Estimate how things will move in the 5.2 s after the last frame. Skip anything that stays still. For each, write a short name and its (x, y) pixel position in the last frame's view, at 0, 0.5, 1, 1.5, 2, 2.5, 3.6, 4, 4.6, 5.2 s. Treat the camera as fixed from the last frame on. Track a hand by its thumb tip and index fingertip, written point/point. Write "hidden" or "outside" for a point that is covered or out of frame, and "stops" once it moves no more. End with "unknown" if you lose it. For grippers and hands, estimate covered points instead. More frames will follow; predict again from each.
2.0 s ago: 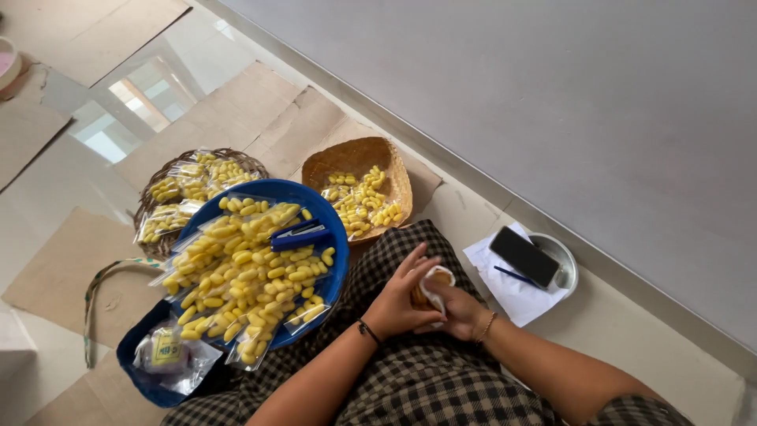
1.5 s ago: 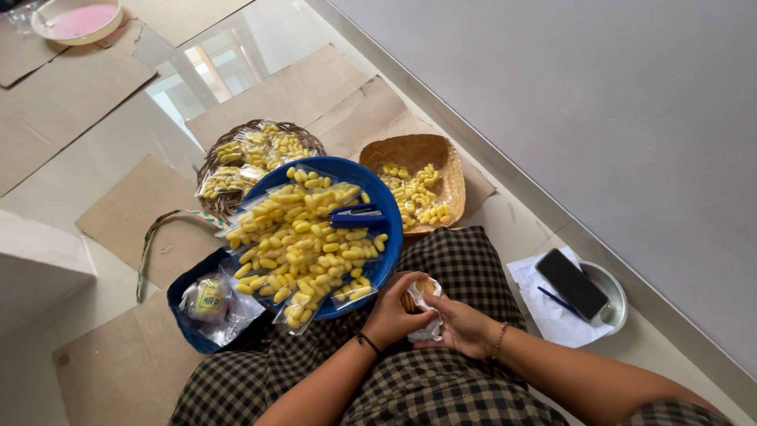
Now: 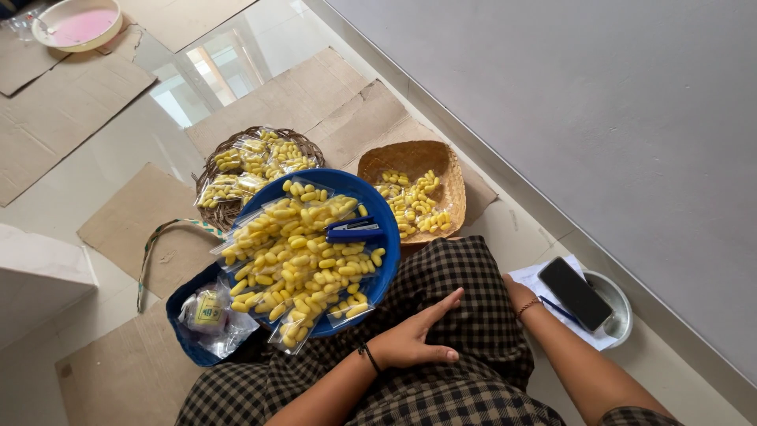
white paper sheet: (556, 301) (556, 301) (556, 301) (556, 301) (554, 305) (553, 300) (570, 329) (555, 332) stops
left hand: (457, 354)/(460, 291) (453, 359)/(465, 305) (450, 356)/(465, 305) (450, 355)/(464, 307) (450, 351)/(460, 311) (450, 351)/(460, 311) (446, 350)/(457, 312) stops
right hand: (493, 285)/(501, 285) (511, 313)/(501, 286) (524, 287)/(515, 278) (531, 290)/(532, 293) (526, 292)/(535, 288) (504, 291)/(500, 291) (534, 289)/(535, 294) (501, 296)/(504, 294) (507, 291)/(505, 285) (508, 296)/(510, 295)

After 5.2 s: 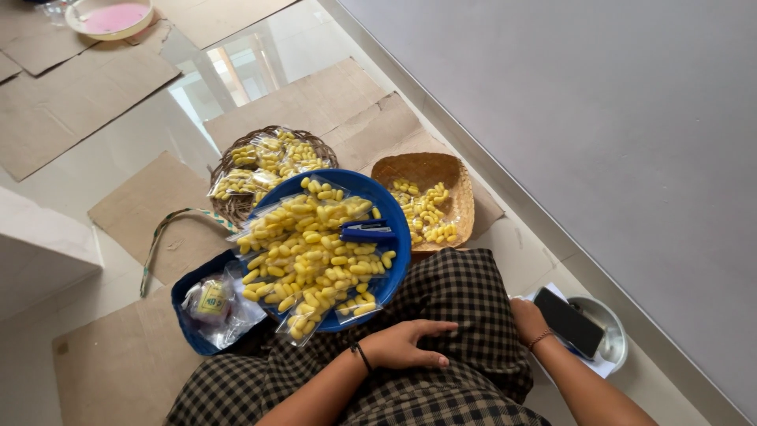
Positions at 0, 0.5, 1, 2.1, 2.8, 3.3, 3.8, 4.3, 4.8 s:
clear packet of yellow pieces: hidden hidden (337, 236) (337, 236) (336, 229) (300, 257) (285, 261) stops
left hand: (447, 359)/(459, 326) outside/(375, 359) (173, 320)/(162, 301) (239, 312)/(228, 301) (208, 301)/(193, 288) (311, 277)/(300, 248) (296, 267)/(291, 250) (282, 261)/(276, 251) (287, 258)/(281, 247)
right hand: (506, 313)/(508, 312) (504, 308)/(501, 292) unknown

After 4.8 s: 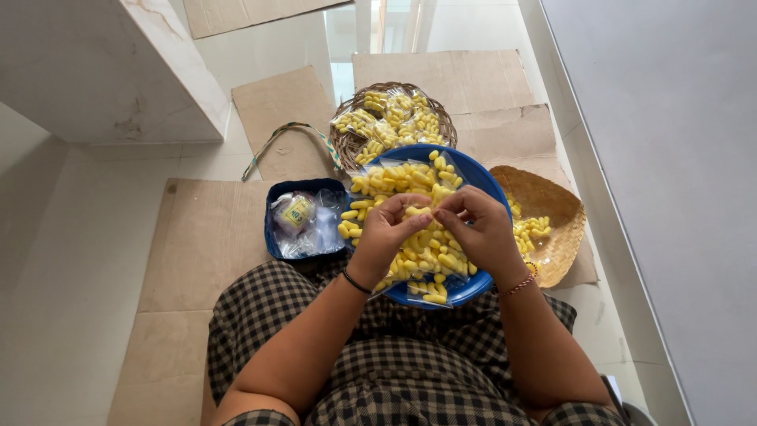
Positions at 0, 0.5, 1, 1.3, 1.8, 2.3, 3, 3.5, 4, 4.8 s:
blue stapler: hidden (470, 224) (470, 232) (513, 206) (480, 205) (480, 203) (480, 205) (483, 208) stops
clear packet of yellow pieces: (422, 215) (414, 214) (411, 217) (417, 222) (423, 226) (423, 227) stops
left hand: (427, 214)/(424, 201) (424, 207)/(421, 198) (427, 209)/(421, 201) (432, 219)/(428, 209) (441, 220)/(436, 209) (442, 222)/(439, 210) (444, 223)/(442, 211) (456, 242)/(449, 209) (449, 233)/(447, 208) (446, 223)/(448, 213)
right hand: (433, 210)/(437, 209) (463, 237)/(471, 211) (472, 253)/(477, 226) (489, 229)/(492, 197) (461, 227)/(465, 196) (460, 225)/(464, 195) (458, 227)/(464, 196) (455, 231)/(464, 197) (462, 228)/(470, 202) (462, 230)/(472, 197)

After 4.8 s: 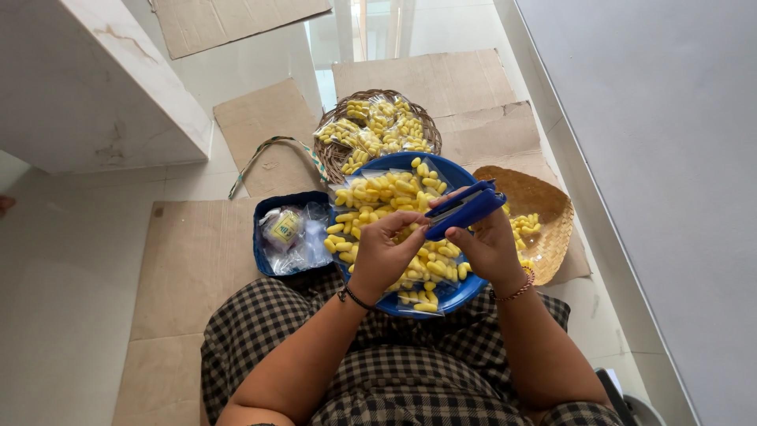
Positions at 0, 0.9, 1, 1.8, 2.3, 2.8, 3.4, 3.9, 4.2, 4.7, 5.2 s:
blue stapler: (465, 208) (464, 215) (464, 217) (465, 219) (469, 218) (465, 219) (467, 202) (461, 210) (449, 203) stops
clear packet of yellow pieces: (412, 231) (412, 234) (412, 235) (409, 236) (413, 235) (411, 238) (399, 206) (401, 206) (405, 204) (399, 198) (401, 209)
left hand: (428, 223)/(429, 214) (442, 249)/(432, 213) (441, 249)/(430, 214) (428, 227)/(431, 217) (441, 248)/(434, 214) (439, 245)/(435, 218) (404, 215)/(397, 191) (403, 213)/(393, 187) (413, 212)/(400, 187) (419, 213)/(404, 186) (411, 218)/(397, 193)
right hand: (444, 230)/(451, 196) (446, 234)/(455, 202) (445, 235)/(454, 203) (446, 235)/(454, 203) (446, 236)/(457, 207) (445, 236)/(454, 207) (452, 219)/(475, 198) (450, 224)/(472, 196) (441, 223)/(448, 200) (403, 218)/(412, 210) (409, 222)/(421, 210)

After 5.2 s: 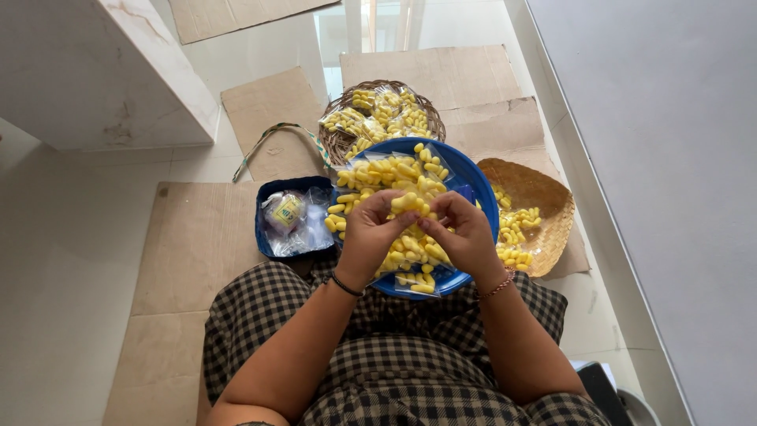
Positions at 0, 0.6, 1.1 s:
left hand: (422, 215)/(408, 190) (409, 211)/(403, 192) (424, 218)/(415, 206)
right hand: (419, 219)/(432, 208) (419, 224)/(431, 206) (413, 235)/(431, 217)

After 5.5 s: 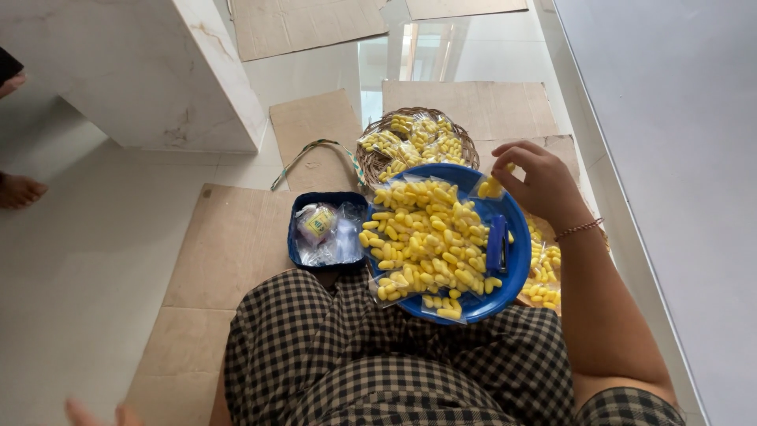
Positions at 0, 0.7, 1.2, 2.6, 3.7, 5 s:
blue stapler: (498, 243) (498, 243) (498, 243) (498, 243) (498, 243) (492, 220)
clear packet of yellow pieces: (488, 187) (443, 218) (447, 227) (453, 237) (439, 230) (433, 226)
left hand: (134, 387)/(81, 378) (455, 238)/(451, 217) (459, 243)/(459, 220) (457, 247)/(459, 227) (447, 222)/(448, 215) (451, 224)/(450, 218)
right hand: (494, 173)/(495, 172) (452, 218)/(450, 201) (464, 226)/(450, 218) (467, 240)/(452, 230) (452, 227)/(456, 230) (480, 241)/(505, 251)

